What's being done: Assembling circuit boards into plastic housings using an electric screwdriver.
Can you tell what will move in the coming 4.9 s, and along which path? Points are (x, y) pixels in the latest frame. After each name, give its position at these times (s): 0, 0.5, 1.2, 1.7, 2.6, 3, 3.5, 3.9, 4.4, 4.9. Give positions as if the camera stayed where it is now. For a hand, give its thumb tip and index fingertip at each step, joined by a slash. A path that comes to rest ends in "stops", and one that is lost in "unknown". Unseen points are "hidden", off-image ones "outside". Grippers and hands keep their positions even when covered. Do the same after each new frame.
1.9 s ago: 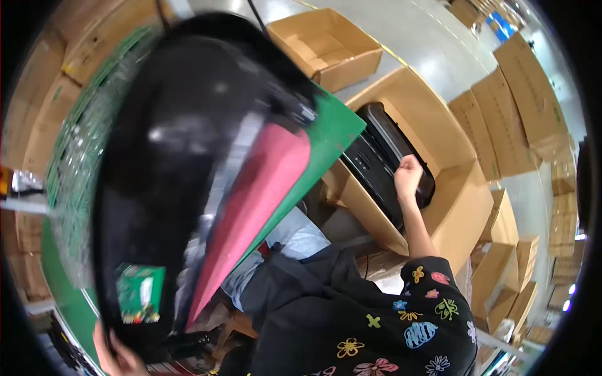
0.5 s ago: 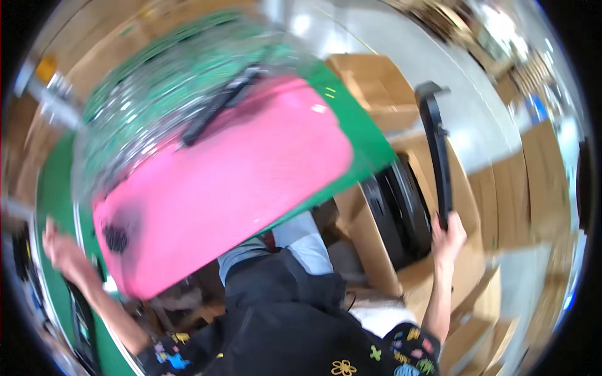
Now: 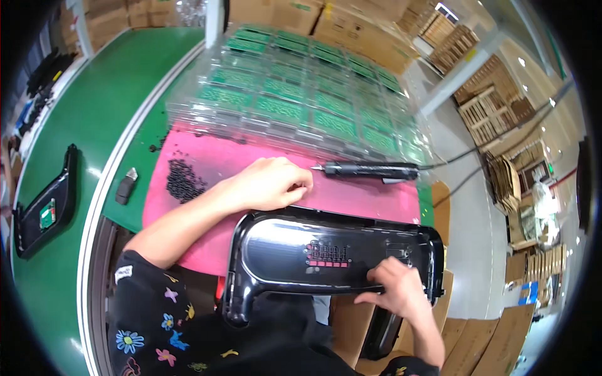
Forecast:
black plastic housing: (334, 254) (326, 256) (325, 235) stops
green circuit board: hidden (331, 74) (330, 125) (349, 217) (339, 215) (336, 217) (335, 216) (335, 215) (331, 214) (327, 216)
left hand: (306, 194)/(302, 186) (285, 216)/(287, 203) (285, 162)/(316, 117) (311, 241)/(336, 195) (303, 243)/(316, 201) (298, 245)/(312, 205) (298, 243)/(313, 204) (299, 242)/(315, 202) (299, 241)/(313, 202) (263, 138)/(263, 130)
right hand: (367, 292)/(378, 278) (320, 74)/(329, 65) (356, 133)/(341, 114) (387, 226)/(380, 217) (359, 241)/(365, 212) (357, 241)/(361, 213) (356, 242)/(361, 212) (357, 241)/(361, 211) (357, 241)/(364, 206) (403, 168)/(414, 146)

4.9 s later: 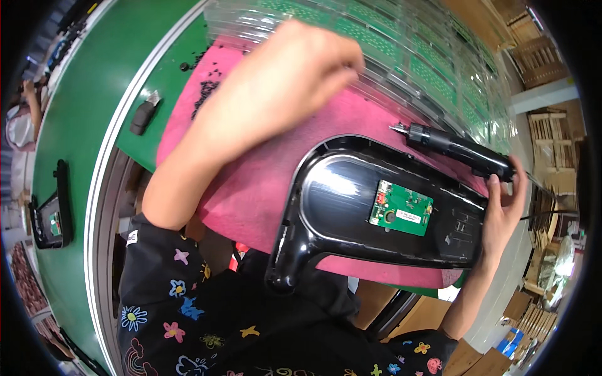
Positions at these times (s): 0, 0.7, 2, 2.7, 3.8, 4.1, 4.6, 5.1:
black electric screwdriver: (459, 150) (500, 151) (486, 228) (489, 242) (497, 220) (503, 216) (509, 220) (504, 239)
left hand: (349, 75)/(351, 63) (254, 122)/(254, 107) (377, 207)/(395, 189) (375, 202)/(391, 192) (367, 222)/(361, 212) (370, 221)/(361, 211) (369, 216)/(359, 208) (374, 216)/(371, 204)
right hand: (496, 176)/(515, 157) (537, 160)/(523, 117) (520, 269)/(531, 187) (522, 296)/(548, 207) (506, 219)/(523, 177) (502, 209)/(516, 165) (494, 213)/(509, 170) (527, 255)/(541, 205)

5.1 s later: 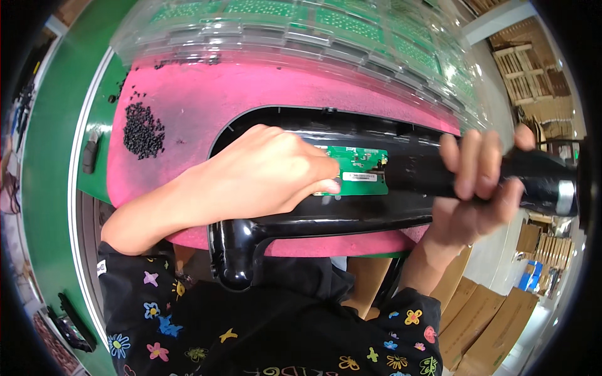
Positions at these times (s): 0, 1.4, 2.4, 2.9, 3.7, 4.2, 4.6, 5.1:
black electric screwdriver: (480, 179) (435, 140) (448, 181) (441, 201) (418, 208) (432, 203) (421, 190) (414, 194)
left hand: (321, 188)/(314, 175) (316, 158)/(305, 145) (316, 166)/(316, 157) (321, 174)/(327, 163) (299, 172)/(314, 160) (301, 171)/(317, 160) (304, 170)/(314, 156) (296, 173)/(316, 155)
right hand: (518, 194)/(522, 126) (407, 147)/(424, 79) (509, 215)/(516, 147) (493, 271)/(526, 172) (387, 259)/(427, 173) (435, 248)/(463, 167) (442, 220)/(469, 146) (429, 231)/(461, 155)

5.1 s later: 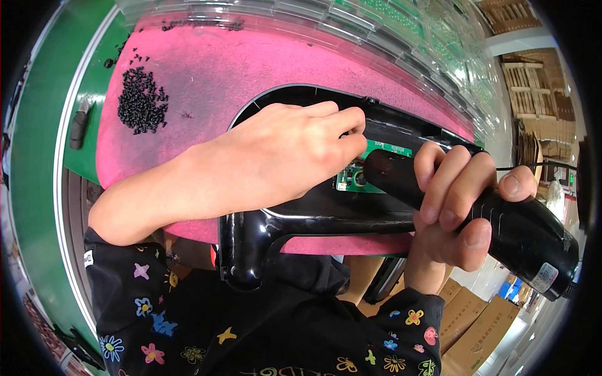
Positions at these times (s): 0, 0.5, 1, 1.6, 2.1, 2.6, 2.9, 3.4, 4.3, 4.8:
black plastic housing: (359, 183) (359, 183) (359, 183) (359, 183) (359, 183) (359, 183) (359, 183) (371, 187) hidden hidden
green circuit board: (362, 167) (362, 167) (362, 167) (362, 167) (362, 167) (362, 167) (362, 167) (386, 182) (49, 119) hidden
black electric screwdriver: (470, 211) (473, 207) (475, 208) (486, 218) (499, 202) (499, 208) (509, 203) (485, 131) (473, 142) (473, 142)
left hand: (316, 163)/(341, 146) (320, 163)/(344, 146) (324, 164)/(347, 145) (350, 197)/(370, 162) (351, 183)/(353, 125) (315, 93)/(359, 72) (320, 97)/(349, 71) (319, 113)/(322, 93) (13, 207)/(10, 188) unknown
right hand: (480, 250)/(516, 183) (487, 246)/(518, 176) (488, 249)/(521, 178) (532, 263)/(556, 210) (508, 222)/(531, 172) (493, 247)/(515, 200) (494, 236)/(511, 193) (522, 148)/(509, 128) (479, 320)/(483, 319) (360, 250)/(375, 256)

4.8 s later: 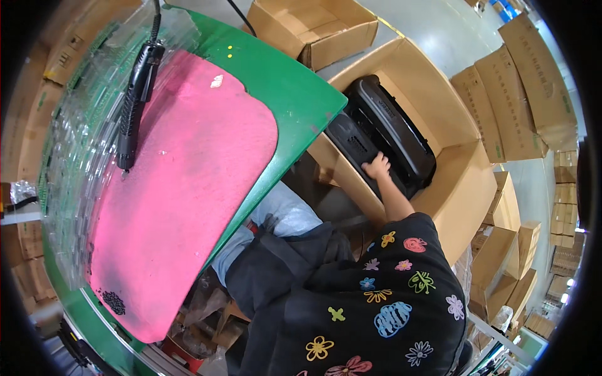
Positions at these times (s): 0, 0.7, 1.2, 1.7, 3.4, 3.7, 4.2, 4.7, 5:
black plastic housing: (82, 350) outside stops
black plastic housing: (362, 149) (386, 137) (394, 115) (407, 74) (205, 209) (202, 209) (193, 224) stops
green circuit board: hidden hidden hidden hidden (89, 55) (57, 76) (73, 235) (144, 269) (163, 263)
right hand: (363, 166)/(381, 152) (368, 163)/(386, 146) (307, 62)/(316, 60) (421, 126)/(429, 112) (98, 61)/(90, 60) (73, 70)/(58, 71) (70, 210)/(49, 220) (167, 234)/(138, 214) (217, 255)/(165, 213)

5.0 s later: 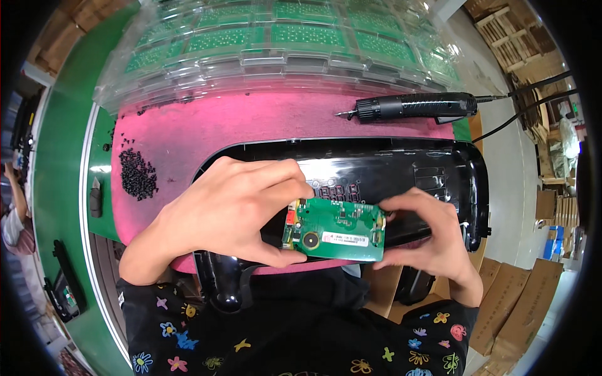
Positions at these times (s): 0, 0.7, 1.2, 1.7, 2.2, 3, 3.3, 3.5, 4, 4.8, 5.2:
green circuit board: (335, 230) (329, 196) (324, 195) (316, 188) stops
black electric screwdriver: (415, 106) (415, 106) (415, 106) (415, 106) (424, 96) (411, 109) (409, 138) (412, 156) (403, 168) (382, 165) (394, 167)
left hand: (291, 249)/(304, 197) (289, 225)/(296, 174) (286, 223)/(290, 176) (298, 225)/(292, 171) (157, 159)/(148, 141) (187, 129)/(190, 119) (268, 164)/(278, 149) (275, 165)/(284, 143) (282, 181)/(285, 159) (277, 179)/(278, 160) (279, 177)/(273, 156)
right hand: (378, 264)/(386, 204) (371, 220)/(373, 176) (368, 218)/(369, 174) (384, 209)/(388, 156) (459, 96)/(472, 75) (474, 93)/(429, 43) (499, 140)/(446, 50) (510, 181)/(482, 73) (491, 219)/(488, 99) (451, 256)/(481, 113) (473, 243)/(492, 116)

